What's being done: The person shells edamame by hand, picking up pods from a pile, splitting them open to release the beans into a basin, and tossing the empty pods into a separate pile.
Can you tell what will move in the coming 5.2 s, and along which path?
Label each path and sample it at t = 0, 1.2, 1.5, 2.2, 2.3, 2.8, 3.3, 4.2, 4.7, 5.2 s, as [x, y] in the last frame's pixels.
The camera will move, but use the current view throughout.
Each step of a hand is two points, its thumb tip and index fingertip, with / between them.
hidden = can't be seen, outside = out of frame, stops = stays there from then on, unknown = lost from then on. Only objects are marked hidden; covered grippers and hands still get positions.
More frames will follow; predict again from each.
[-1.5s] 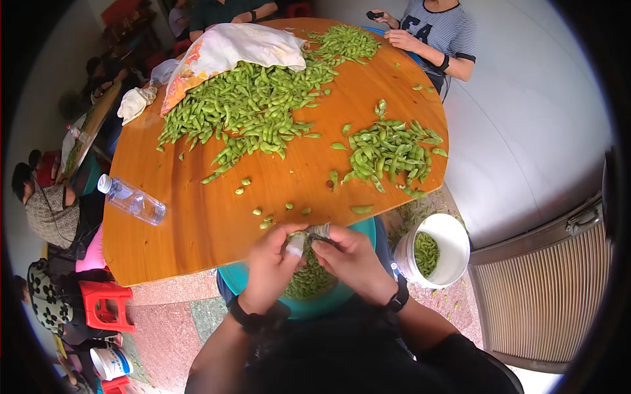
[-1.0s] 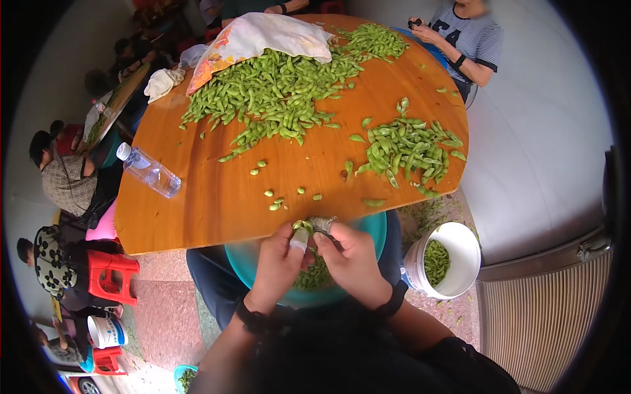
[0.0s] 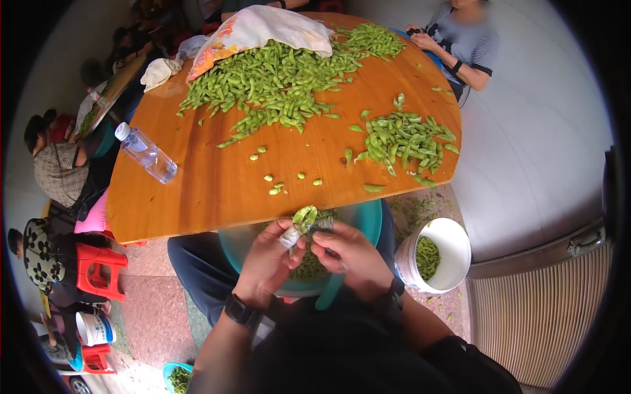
small dark shelling blade: [319, 230] [338, 217] [335, 218] [312, 223] [309, 221] [376, 144] [330, 173] [323, 190] [323, 198] [330, 199]
green edamame pod: [305, 218] [319, 209] [315, 209] [298, 227] [297, 226] hidden hidden hidden hidden hidden
left hand: [295, 231]/[294, 223] [313, 230]/[316, 219] [299, 234]/[307, 219] [292, 234]/[294, 223] [289, 234]/[294, 224] [265, 197]/[271, 180] [273, 159]/[279, 151] [300, 194]/[308, 179] [299, 202]/[305, 187] [300, 195]/[312, 185]
right hand: [318, 235]/[314, 240] [331, 223]/[330, 228] [328, 224]/[326, 220] [317, 236]/[317, 231] [317, 237]/[319, 234] [376, 157]/[381, 159] [326, 176]/[325, 176] [310, 191]/[305, 189] [315, 204]/[311, 198] [322, 202]/[318, 193]

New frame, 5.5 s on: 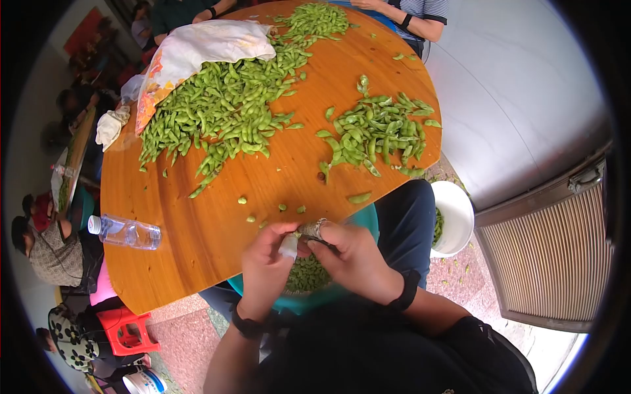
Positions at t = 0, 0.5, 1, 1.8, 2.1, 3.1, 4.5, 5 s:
small dark shelling blade: [317, 240] [318, 238] [315, 230] [325, 221] [333, 215] [364, 151] [295, 214] [285, 210]
green edamame pod: [298, 234] [297, 233] [300, 224] [313, 214] [316, 211] hidden hidden hidden
left hand: [292, 246]/[296, 225] [287, 233]/[296, 211] [296, 238]/[307, 216] [307, 224]/[316, 211] [311, 232]/[314, 224] [259, 203]/[262, 188] [280, 226]/[278, 204] [260, 218]/[273, 200]
right hand: [315, 244]/[308, 239] [307, 247]/[307, 239] [309, 234]/[318, 231] [319, 222]/[327, 215] [322, 217]/[333, 211] [366, 163]/[373, 157] [293, 219]/[285, 223] [287, 212]/[277, 217]

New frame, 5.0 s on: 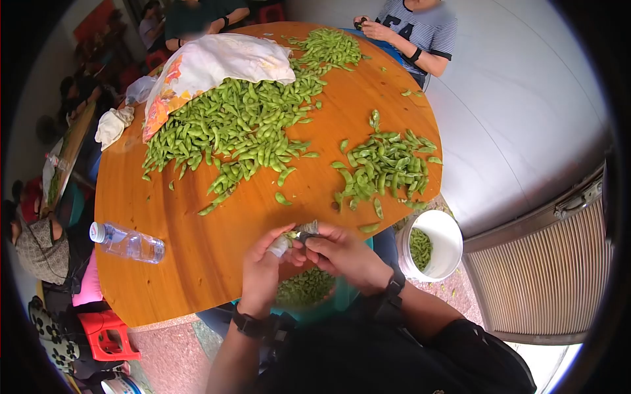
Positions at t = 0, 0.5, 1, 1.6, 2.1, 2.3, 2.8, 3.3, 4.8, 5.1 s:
small dark shelling blade: [307, 236] [306, 238] [311, 247] [324, 253] [373, 205] [387, 190] [328, 216] [333, 235] [328, 242] [330, 243]
green edamame pod: [292, 235] [289, 237] [293, 240] [302, 244] hidden hidden hidden hidden hidden hidden
green edamame pod: [282, 199] [282, 199] [282, 199] [282, 199] [282, 199] [285, 201] [292, 207] [316, 231] [304, 243] [308, 242]
left hand: [279, 242]/[292, 226] [285, 240]/[291, 221] [290, 246]/[295, 239] [296, 249]/[305, 239] [292, 261]/[304, 251] [275, 217]/[283, 197] [278, 211]/[285, 201] [318, 239]/[315, 220] [308, 253]/[311, 233] [303, 249]/[309, 236]
right hand: [309, 239]/[298, 242] [305, 244]/[298, 250] [313, 248]/[305, 252] [322, 249]/[313, 251] [373, 200]/[369, 206] [385, 195]/[381, 204] [325, 227]/[327, 232] [326, 238]/[327, 233] [326, 248]/[319, 253] [326, 253]/[323, 258]

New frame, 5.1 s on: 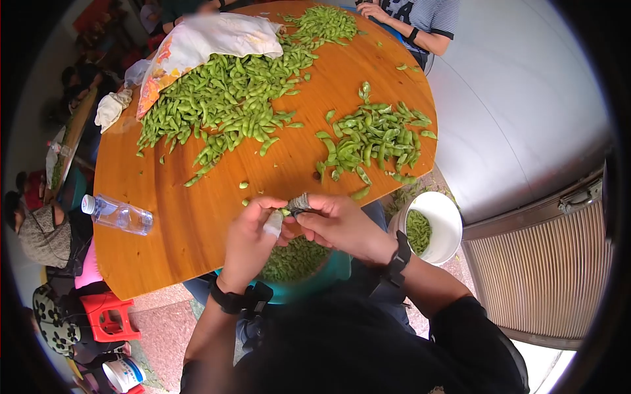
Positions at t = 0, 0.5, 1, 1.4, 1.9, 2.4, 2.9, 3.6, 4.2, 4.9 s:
small dark shelling blade: [303, 212] [334, 173] [329, 165] [314, 190] [303, 203] [294, 203] [290, 200] [293, 200] [292, 202] [282, 204]
green edamame pod: hidden hidden [285, 152] [296, 186] [287, 200] [275, 205] [273, 201] [274, 201] [276, 215] [268, 210]
left hand: [277, 218]/[284, 205] [279, 209]/[282, 195] [277, 167]/[281, 158] [284, 209]/[296, 181] [282, 216]/[284, 194] [266, 212]/[276, 194] [262, 210]/[271, 194] [274, 220]/[271, 176] [275, 221]/[285, 220] [264, 223]/[275, 217]
right hand: [298, 222]/[295, 228] [332, 185]/[333, 182] [333, 174]/[334, 181] [315, 198]/[315, 212] [303, 208]/[297, 212] [293, 210]/[285, 217] [285, 207]/[276, 210] [279, 210]/[284, 204] [278, 208]/[285, 211] [268, 212]/[273, 216]

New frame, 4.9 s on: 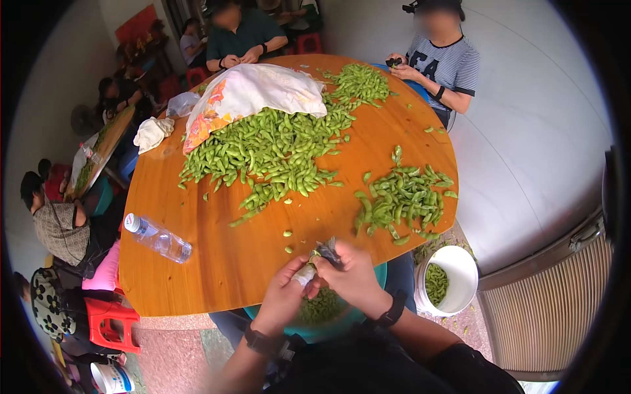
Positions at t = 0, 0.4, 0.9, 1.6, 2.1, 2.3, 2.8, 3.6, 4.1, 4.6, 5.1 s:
small dark shelling blade: [328, 254] [401, 203] [377, 224] [339, 260] [338, 264] [342, 265] [337, 260] [377, 219] [377, 217] [372, 221] [321, 232]
green edamame pod: hidden hidden hidden [327, 256] [323, 261] [322, 263] [320, 256] [362, 219] hidden hidden hidden
left hand: [308, 268]/[319, 264] [300, 252]/[307, 244] [303, 193]/[293, 190] [321, 269]/[325, 243] [321, 275]/[324, 252] [309, 271]/[319, 252] [317, 264]/[325, 248] [278, 267]/[291, 253] [257, 249]/[264, 238] [252, 219]/[252, 208] [262, 230]/[264, 220]
right hand: [316, 260]/[319, 264] [393, 208]/[397, 214] [373, 227]/[379, 237] [339, 268]/[339, 278] [339, 263]/[334, 267] [339, 266]/[331, 273] [332, 267]/[325, 271] [372, 224]/[366, 222] [369, 224]/[367, 215] [371, 227]/[367, 224] [320, 243]/[314, 243]

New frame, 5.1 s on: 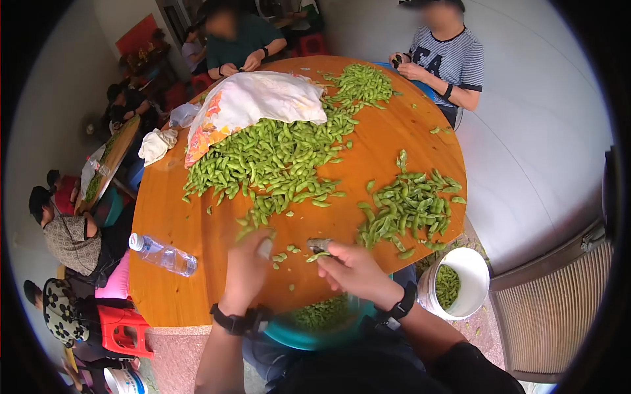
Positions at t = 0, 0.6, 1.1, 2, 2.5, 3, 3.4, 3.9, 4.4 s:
small dark shelling blade: [319, 249] [329, 271] [336, 273] [347, 258] [396, 235] [317, 274] [324, 286] [328, 286] [333, 274]
green edamame pod: [317, 256] [318, 271] [325, 272] [330, 255] hidden hidden hidden hidden hidden
green edamame pod: hidden hidden hidden hidden [242, 239] [301, 271] [309, 282] [310, 286] [316, 277]
left hand: [262, 246]/[265, 236] [309, 280]/[310, 251] [310, 280]/[312, 268] [308, 277]/[318, 264] [240, 244]/[238, 239] [300, 290]/[300, 267] [309, 295]/[307, 276] [303, 293]/[309, 278] [295, 280]/[300, 268]
right hand: [319, 260]/[314, 259] [324, 277]/[327, 288] [331, 280]/[323, 280] [343, 267]/[334, 257] [391, 238]/[394, 243] [318, 281]/[320, 292] [324, 294]/[322, 303] [326, 288]/[318, 293] [328, 285]/[321, 287]

